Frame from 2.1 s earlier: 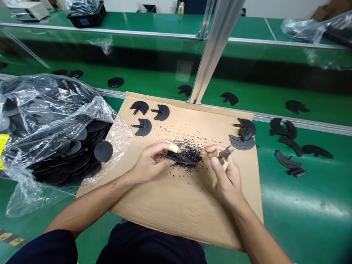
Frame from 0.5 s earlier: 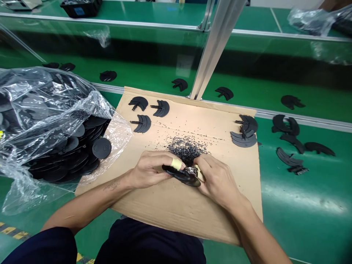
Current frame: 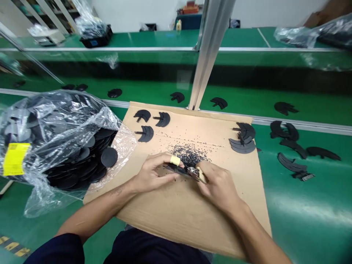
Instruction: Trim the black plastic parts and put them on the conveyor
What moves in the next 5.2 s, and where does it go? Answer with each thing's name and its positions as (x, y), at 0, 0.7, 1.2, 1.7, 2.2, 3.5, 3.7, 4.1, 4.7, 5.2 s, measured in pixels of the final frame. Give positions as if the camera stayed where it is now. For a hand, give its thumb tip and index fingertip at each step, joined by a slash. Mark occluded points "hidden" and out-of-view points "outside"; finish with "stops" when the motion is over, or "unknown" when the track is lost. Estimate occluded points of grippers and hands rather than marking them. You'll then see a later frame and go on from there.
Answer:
yellow-handled cutters: (198, 174) (203, 168) (203, 170) (212, 169) (202, 176) (213, 170) (212, 169) (205, 174) (207, 182) (204, 181)
black plastic disc assembly: (180, 170) (155, 96) (159, 96) (140, 97) stops
black crescent plastic part: (178, 97) (178, 97) (178, 97) (183, 98) (183, 167) (194, 169) (192, 167) (190, 173) (188, 175) (186, 176)
black plastic disc: (109, 157) (109, 157) hidden hidden hidden (184, 164) (183, 163) (185, 171) (180, 172) (178, 174)
left hand: (180, 174)/(181, 165) (158, 91)/(156, 90) (162, 95)/(160, 93) (179, 101)/(178, 102) (142, 155)/(142, 154) (184, 159)/(188, 149) (184, 157)/(187, 156) (186, 168)/(190, 164) (188, 181)/(192, 164) (186, 175)/(191, 166)
right hand: (200, 174)/(201, 178) (200, 163)/(201, 157) (207, 166)/(203, 154) (219, 164)/(212, 144) (190, 171)/(190, 168) (196, 165)/(198, 168) (195, 166)/(200, 170) (194, 169)/(193, 164) (195, 175)/(190, 173) (192, 174)/(188, 172)

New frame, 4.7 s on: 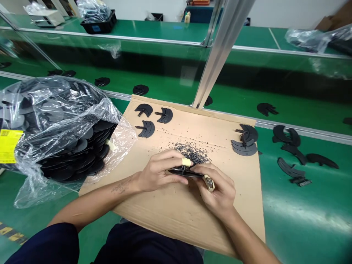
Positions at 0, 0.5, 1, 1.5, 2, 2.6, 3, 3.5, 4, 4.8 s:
yellow-handled cutters: (208, 182) (204, 180) (202, 180) (207, 169) (199, 175) (199, 175) (199, 167) (199, 166) (203, 165) (198, 170)
black crescent plastic part: (188, 173) (186, 174) (185, 176) (183, 165) (183, 171) (183, 173) (183, 163) (185, 156) (184, 163) (184, 171)
black plastic disc: (181, 171) (180, 172) (179, 174) (177, 163) (179, 169) (179, 172) (175, 161) (176, 154) (179, 159) (179, 167)
left hand: (189, 179)/(194, 162) (187, 173)/(193, 165) (186, 175)/(190, 169) (184, 168)/(188, 159) (184, 173)/(190, 167) (186, 177)/(192, 171) (182, 161)/(184, 151) (179, 154)/(176, 144) (177, 157)/(183, 154) (178, 161)/(187, 161)
right hand: (195, 173)/(191, 171) (192, 172)/(188, 170) (190, 175)/(186, 172) (199, 164)/(197, 162) (194, 169)/(191, 166) (198, 169)/(192, 170) (192, 170)/(198, 157) (192, 170)/(191, 151) (200, 166)/(197, 151) (197, 171)/(193, 156)

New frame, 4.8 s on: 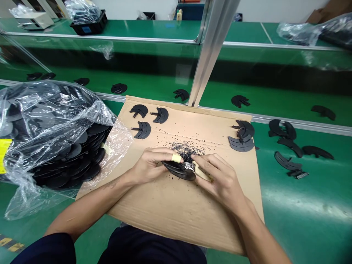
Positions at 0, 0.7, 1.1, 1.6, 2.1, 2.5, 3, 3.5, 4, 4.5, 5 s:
yellow-handled cutters: (196, 169) (195, 170) (200, 162) (203, 164) (204, 163) (198, 174) (205, 167) (207, 166) (215, 160) (211, 161) (209, 163)
black crescent plastic part: (180, 172) (180, 173) (183, 159) (170, 78) (141, 87) stops
black plastic disc: (175, 167) (175, 169) (177, 158) (165, 78) (140, 86) stops
black crescent plastic part: (181, 94) (181, 94) (181, 94) (181, 94) (181, 91) (184, 159) (186, 163) (187, 165) (191, 164) (191, 163) (188, 165)
black plastic disc: hidden hidden hidden hidden hidden hidden (105, 125) (102, 131) (174, 148) (176, 150) (179, 158)
left hand: (175, 161)/(184, 160) (175, 164)/(184, 163) (171, 156)/(180, 151) (161, 86)/(161, 83) (180, 90)/(177, 87) (173, 148)/(168, 151) (106, 131)/(106, 127) (106, 128)/(112, 126) (170, 143)/(167, 133) (175, 150)/(174, 142) (177, 156)/(179, 147)
right hand: (194, 170)/(189, 155) (196, 169)/(193, 159) (201, 161)/(200, 151) (201, 161)/(201, 151) (202, 161)/(201, 153) (200, 168)/(195, 154) (193, 163)/(193, 158) (194, 161)/(196, 160) (198, 160)/(203, 160) (195, 161)/(200, 161) (192, 165)/(195, 162)

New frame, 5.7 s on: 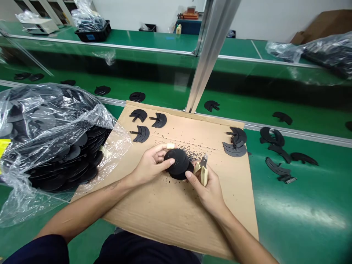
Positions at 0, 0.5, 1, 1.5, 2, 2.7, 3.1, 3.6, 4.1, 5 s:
yellow-handled cutters: (202, 171) (200, 178) (197, 180) (194, 182) (197, 183) (192, 173) (192, 177) (195, 173) (191, 184) (193, 177)
black crescent plastic part: (181, 169) (182, 171) (179, 170) (178, 170) (179, 175) (173, 168) (173, 174) (173, 168) (177, 169) (178, 176)
black plastic disc: (176, 161) (175, 168) (174, 169) (174, 169) (173, 174) (168, 168) (169, 173) (167, 168) (173, 169) (172, 173)
left hand: (175, 159)/(176, 147) (177, 167)/(180, 152) (179, 172)/(183, 162) (179, 173)/(185, 163) (181, 178)/(184, 169) (177, 172)/(181, 164) (178, 179)/(182, 173) (177, 173)/(179, 164) (170, 166)/(179, 164) (176, 177)/(177, 170)
right hand: (186, 169)/(190, 167) (188, 169)/(189, 171) (187, 173)/(185, 170) (190, 175)/(182, 173) (186, 176)/(183, 175) (191, 169)/(187, 164) (191, 170)/(187, 169) (185, 171)/(184, 166) (190, 176)/(185, 172) (192, 171)/(186, 165)

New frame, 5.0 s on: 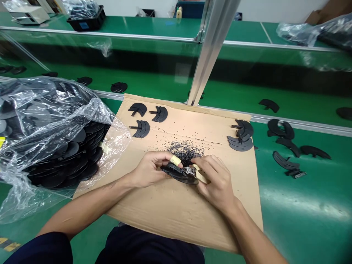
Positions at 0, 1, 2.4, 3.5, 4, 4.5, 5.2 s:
yellow-handled cutters: (196, 174) (199, 164) (198, 163) (213, 166) (215, 163) (212, 160) (211, 163)
black crescent plastic part: (180, 175) (182, 162) (146, 85) stops
black plastic disc: (174, 170) (168, 156) (156, 86) stops
black crescent plastic part: (201, 96) (201, 96) (191, 92) (194, 172) (195, 169) (191, 164) (191, 166)
black plastic disc: hidden hidden hidden (102, 128) (100, 135) (94, 132) (172, 152)
left hand: (179, 174)/(179, 166) (176, 159)/(176, 156) (197, 89)/(196, 84) (104, 135)/(103, 128) (103, 140)/(104, 131) (98, 131)/(100, 130) (176, 155)/(188, 148)
right hand: (196, 168)/(189, 161) (200, 162)/(195, 154) (202, 162)/(199, 156) (197, 161)/(206, 169) (199, 159)/(203, 164) (197, 157)/(201, 163) (195, 161)/(196, 163)

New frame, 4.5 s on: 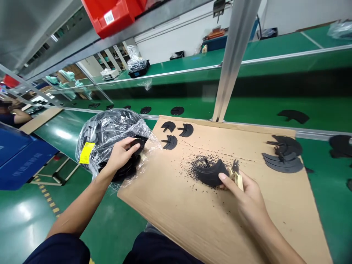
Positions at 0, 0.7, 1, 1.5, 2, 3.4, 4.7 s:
yellow-handled cutters: (237, 177) (236, 180) (235, 182) (229, 184) (227, 185) (221, 196) (218, 188)
black crescent plastic part: (212, 174) (213, 177) (211, 177) (208, 180) (207, 180) (204, 182) (201, 179)
black plastic disc: (137, 144) (195, 164) (200, 170) (200, 174) (200, 175) (197, 181) (196, 178)
left hand: (141, 143)/(141, 143) (199, 168)/(210, 161) (205, 175)/(214, 168) (202, 173)/(207, 162) (202, 172)/(207, 163) (205, 186)/(209, 176) (202, 184)/(205, 178)
right hand: (219, 171)/(226, 179) (217, 175)/(221, 179) (216, 177)/(217, 177) (212, 179)/(217, 184) (211, 180)/(215, 186) (217, 188)/(208, 183) (217, 184)/(210, 177)

